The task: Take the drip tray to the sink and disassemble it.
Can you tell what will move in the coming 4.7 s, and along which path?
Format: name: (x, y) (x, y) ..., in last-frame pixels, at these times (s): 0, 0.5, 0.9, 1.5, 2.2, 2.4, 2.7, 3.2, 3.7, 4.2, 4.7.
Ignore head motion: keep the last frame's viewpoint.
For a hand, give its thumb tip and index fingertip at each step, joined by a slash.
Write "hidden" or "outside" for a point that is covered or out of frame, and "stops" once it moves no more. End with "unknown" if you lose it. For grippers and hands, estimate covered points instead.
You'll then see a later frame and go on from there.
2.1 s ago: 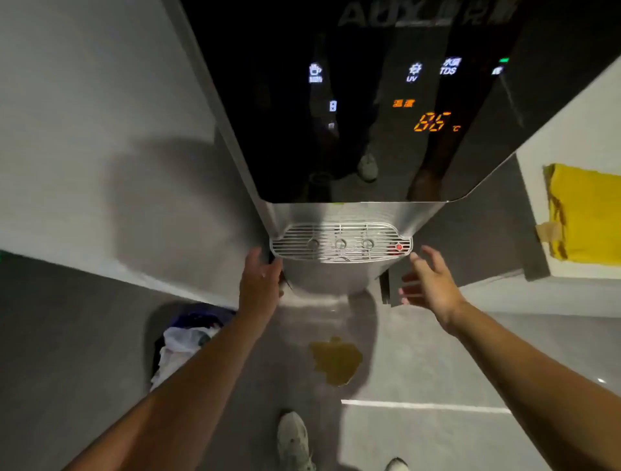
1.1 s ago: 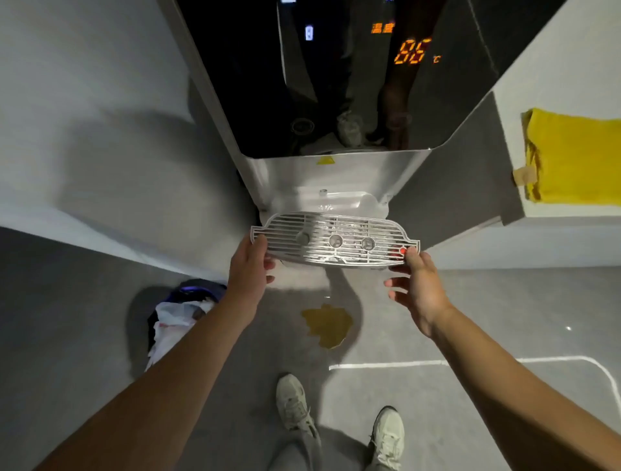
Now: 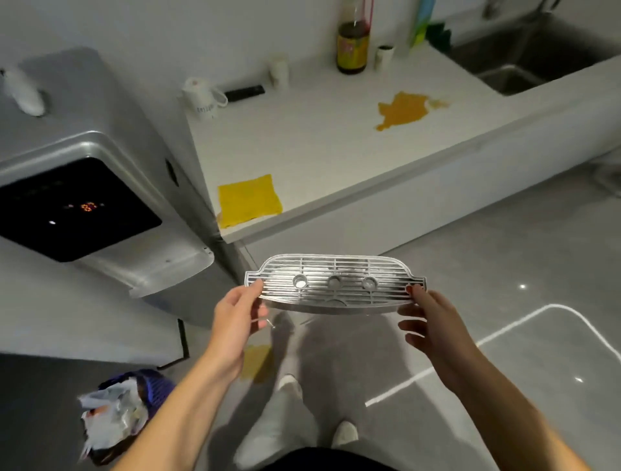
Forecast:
silver drip tray grille: (335, 281) (471, 200) (536, 137) (584, 63) (585, 15) (586, 7) outside outside (555, 9) outside (609, 6)
gray drip tray base: (335, 293) (464, 214) (524, 154) (571, 81) (575, 32) (575, 26) (572, 19) (553, 24) (538, 40) (545, 34) (553, 32)
left hand: (261, 283)/(265, 292) (400, 193)/(399, 204) (470, 131)/(467, 145) (518, 72)/(519, 81) (526, 32)/(528, 41) (533, 25)/(536, 36) (537, 20)/(538, 30) (525, 18)/(527, 26) (507, 36)/(511, 43) (520, 29)/(521, 35) (535, 25)/(533, 34)
right hand: (412, 288)/(401, 298) (545, 220)/(528, 231) (606, 157)/(586, 169) outside outside/(618, 21) outside/(612, 11) outside/(602, 1) (577, 6)/(564, 9) (556, 20)/(553, 23) outside (600, 24)/(607, 20)

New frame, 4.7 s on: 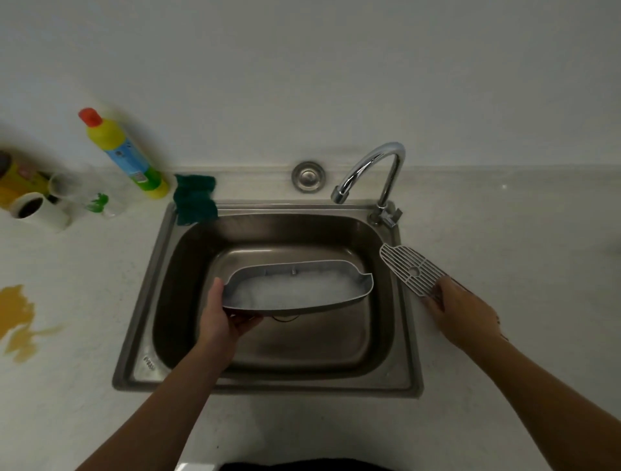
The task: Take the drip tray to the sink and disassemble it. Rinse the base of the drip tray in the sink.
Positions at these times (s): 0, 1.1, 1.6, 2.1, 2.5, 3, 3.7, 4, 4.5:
silver drip tray grille: (434, 283) (431, 278) (407, 247) stops
gray drip tray base: (297, 287) (280, 254) (275, 250) (282, 264) (302, 259) (344, 258) (311, 254) (314, 249) (302, 259)
left hand: (224, 280)/(238, 286) (269, 237)/(253, 233) (276, 247)/(259, 227) (211, 247)/(222, 255) (230, 249)/(242, 256) (277, 249)/(290, 251) (249, 272)/(255, 256) (246, 254)/(253, 250) (237, 254)/(233, 239)
right hand: (424, 297)/(437, 297) (386, 281)/(392, 289) (397, 220)/(411, 215) (387, 221)/(388, 222) (383, 231)/(381, 248) (416, 250)/(410, 254) (376, 245)/(372, 234) (382, 253)/(374, 223) (358, 240)/(354, 251)

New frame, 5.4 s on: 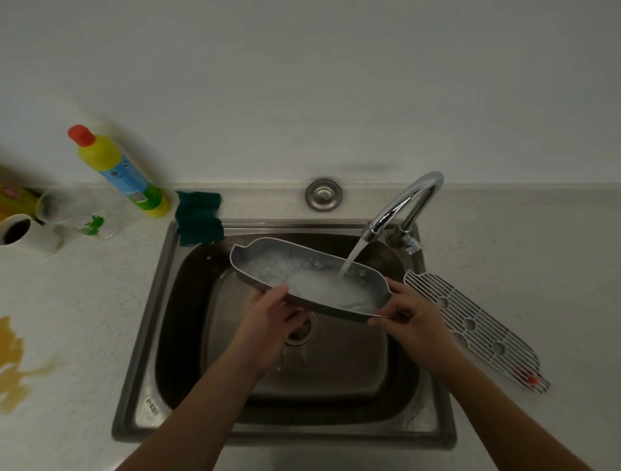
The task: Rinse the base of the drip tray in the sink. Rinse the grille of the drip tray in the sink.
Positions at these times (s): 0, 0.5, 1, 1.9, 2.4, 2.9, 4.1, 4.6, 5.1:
silver drip tray grille: (472, 326) (472, 326) (472, 326) (439, 358) (185, 365) (163, 325) (337, 271) (337, 255) (335, 256)
gray drip tray base: (310, 279) (294, 263) (293, 231) (257, 305) (142, 309) (116, 307) (110, 309) stops
left hand: (289, 288)/(288, 274) (303, 279)/(285, 257) (290, 269)/(271, 234) (252, 311)/(225, 283) (98, 295)/(104, 302) (78, 298)/(78, 306) (270, 267)/(277, 262) (273, 264)/(281, 258) (262, 258)/(275, 253)
right hand: (371, 325)/(378, 322) (388, 281)/(381, 262) (406, 266)/(403, 251) (407, 301)/(411, 295) (326, 300)/(322, 289) (303, 310)/(298, 301) (417, 254)/(421, 245) (422, 251)/(407, 273) (411, 262)/(395, 273)

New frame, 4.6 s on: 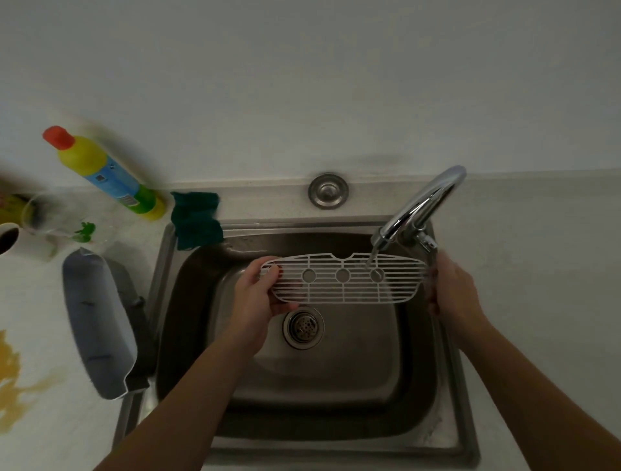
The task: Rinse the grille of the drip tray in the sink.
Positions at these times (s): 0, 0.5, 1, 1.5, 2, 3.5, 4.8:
silver drip tray grille: (343, 279) (345, 277) (329, 283) (338, 276) (331, 282) (326, 286) (242, 362)
left hand: (275, 270)/(283, 264) (263, 265)/(276, 258) (261, 292)/(255, 269) (279, 269)/(287, 264) (312, 293)/(320, 276) (260, 293)/(259, 286) (206, 333)/(211, 331)
right hand: (439, 253)/(422, 278) (426, 267)/(409, 279) (404, 288)/(401, 289) (426, 282)/(424, 284) (371, 352)/(378, 328) (412, 291)/(404, 275) (368, 365)/(366, 357)

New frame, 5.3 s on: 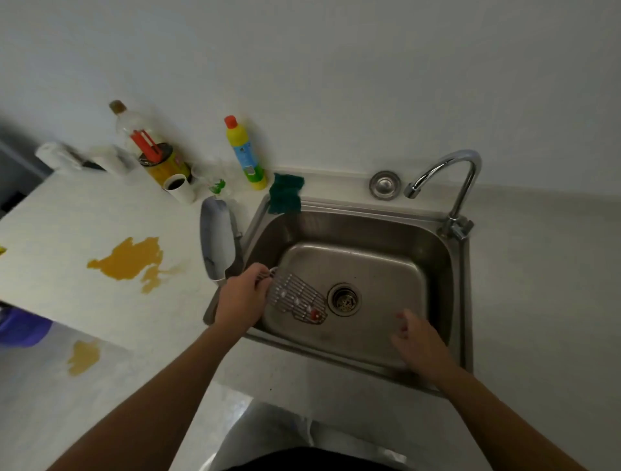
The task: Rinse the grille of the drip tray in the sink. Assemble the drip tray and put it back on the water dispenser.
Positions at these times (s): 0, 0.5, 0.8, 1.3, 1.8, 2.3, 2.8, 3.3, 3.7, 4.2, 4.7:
silver drip tray grille: (295, 296) (271, 270) (258, 254) (254, 238) (201, 233) (205, 236) (203, 234) (207, 234) (207, 234) (204, 234) (209, 233)
left hand: (267, 276)/(269, 278) (227, 243)/(233, 251) (204, 219)/(210, 210) (195, 234)/(190, 241) (166, 240)/(165, 217) (172, 242)/(178, 220) (173, 236)/(177, 220) (174, 243)/(178, 222) (174, 244)/(178, 222) (171, 225)/(173, 221) (162, 223)/(171, 224)
right hand: (389, 335)/(393, 317) (290, 306)/(306, 252) (258, 288)/(285, 252) (244, 270)/(278, 242) (210, 247)/(226, 217) (207, 255)/(228, 220) (222, 239)/(223, 237) (200, 238)/(209, 244) (201, 239)/(208, 243) (227, 234)/(226, 224) (248, 241)/(253, 245)

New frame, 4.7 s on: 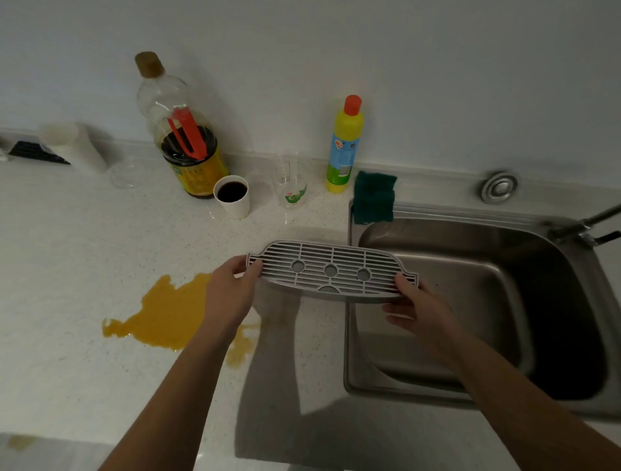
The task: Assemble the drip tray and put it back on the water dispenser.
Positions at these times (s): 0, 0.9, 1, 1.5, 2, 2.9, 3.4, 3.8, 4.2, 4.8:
silver drip tray grille: (331, 269) outside outside outside outside outside outside outside outside outside
gray drip tray base: (331, 278) outside outside hidden outside outside outside outside outside outside
left hand: (254, 259)/(258, 258) outside outside outside outside outside outside outside outside outside
right hand: (396, 277)/(391, 278) outside outside outside outside outside outside outside outside outside

